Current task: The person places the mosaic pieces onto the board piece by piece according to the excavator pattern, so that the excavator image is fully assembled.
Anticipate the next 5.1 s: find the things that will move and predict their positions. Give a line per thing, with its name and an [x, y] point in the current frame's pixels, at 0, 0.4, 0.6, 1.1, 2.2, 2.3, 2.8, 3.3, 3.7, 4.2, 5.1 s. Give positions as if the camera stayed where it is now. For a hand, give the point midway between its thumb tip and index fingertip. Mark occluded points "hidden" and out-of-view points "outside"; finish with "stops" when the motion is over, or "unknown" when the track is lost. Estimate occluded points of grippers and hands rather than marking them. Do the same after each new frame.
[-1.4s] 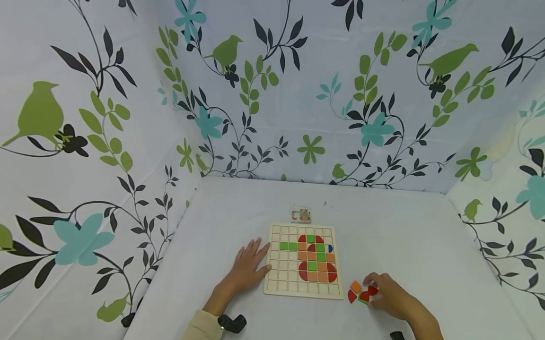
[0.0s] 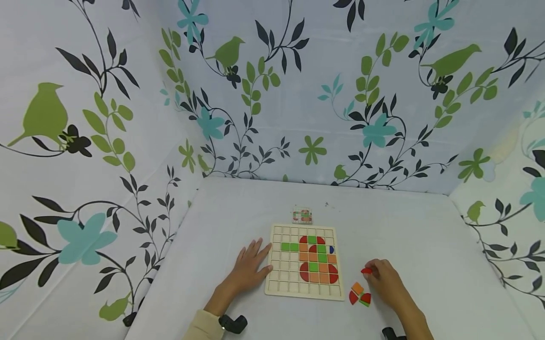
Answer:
red quarter-circle mosaic piece: [367, 270] [345, 248] [324, 243] [281, 244] [277, 246] stops
orange square mosaic piece: [357, 288] [357, 288] [357, 288] [357, 288] [357, 288] [357, 288] [357, 288] [357, 277] [358, 273] [351, 263] [278, 256]
right hand: [360, 272] [337, 250] [320, 244] [276, 244] [281, 247] [290, 246] [347, 276] [349, 275] [350, 274] [344, 261] [274, 257]

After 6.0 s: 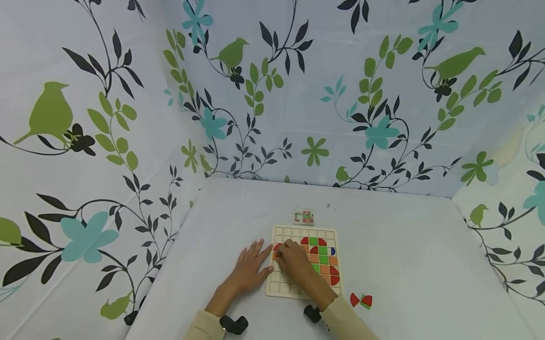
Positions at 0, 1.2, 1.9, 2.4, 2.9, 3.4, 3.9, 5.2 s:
green square mosaic piece: [365, 305] [365, 293] [365, 293] [366, 290] [364, 287] [354, 273] [305, 258] [276, 265]
red quarter-circle mosaic piece: [367, 299] [366, 296] [367, 283] [366, 282] [363, 270] stops
right hand: [272, 256] [361, 296] [364, 281] [359, 287] [357, 285] [347, 272] [299, 259] [271, 266]

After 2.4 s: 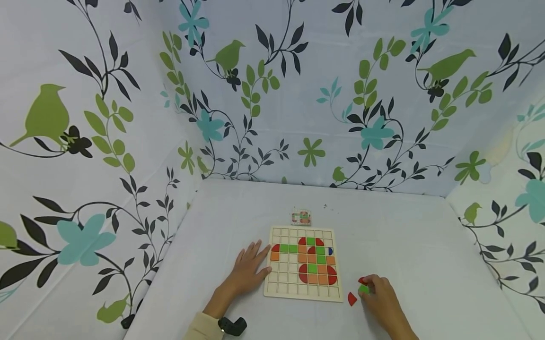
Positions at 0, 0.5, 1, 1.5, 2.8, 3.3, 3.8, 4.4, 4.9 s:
green square mosaic piece: [364, 289] [362, 286] [351, 272] [303, 258] [274, 266] stops
red quarter-circle mosaic piece: [352, 298] [352, 298] [352, 298] [352, 298] [352, 298] [352, 298] [351, 299] [351, 295] [349, 287]
red quarter-circle mosaic piece: [363, 280] [360, 268] stops
right hand: [356, 286] [354, 285] [345, 271] [297, 259] [269, 267] [293, 273] [346, 307] [344, 296] [342, 288]

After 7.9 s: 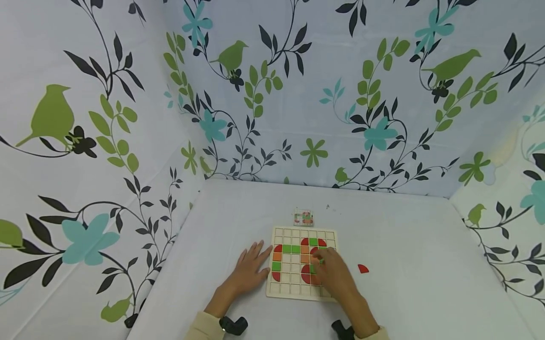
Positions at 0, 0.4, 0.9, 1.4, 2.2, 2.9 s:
red quarter-circle mosaic piece: [363, 268] [363, 270] [361, 272] [365, 275] [326, 264] [286, 272]
right hand: [308, 260] [354, 270] [355, 273] [356, 277] [317, 264] [279, 277]

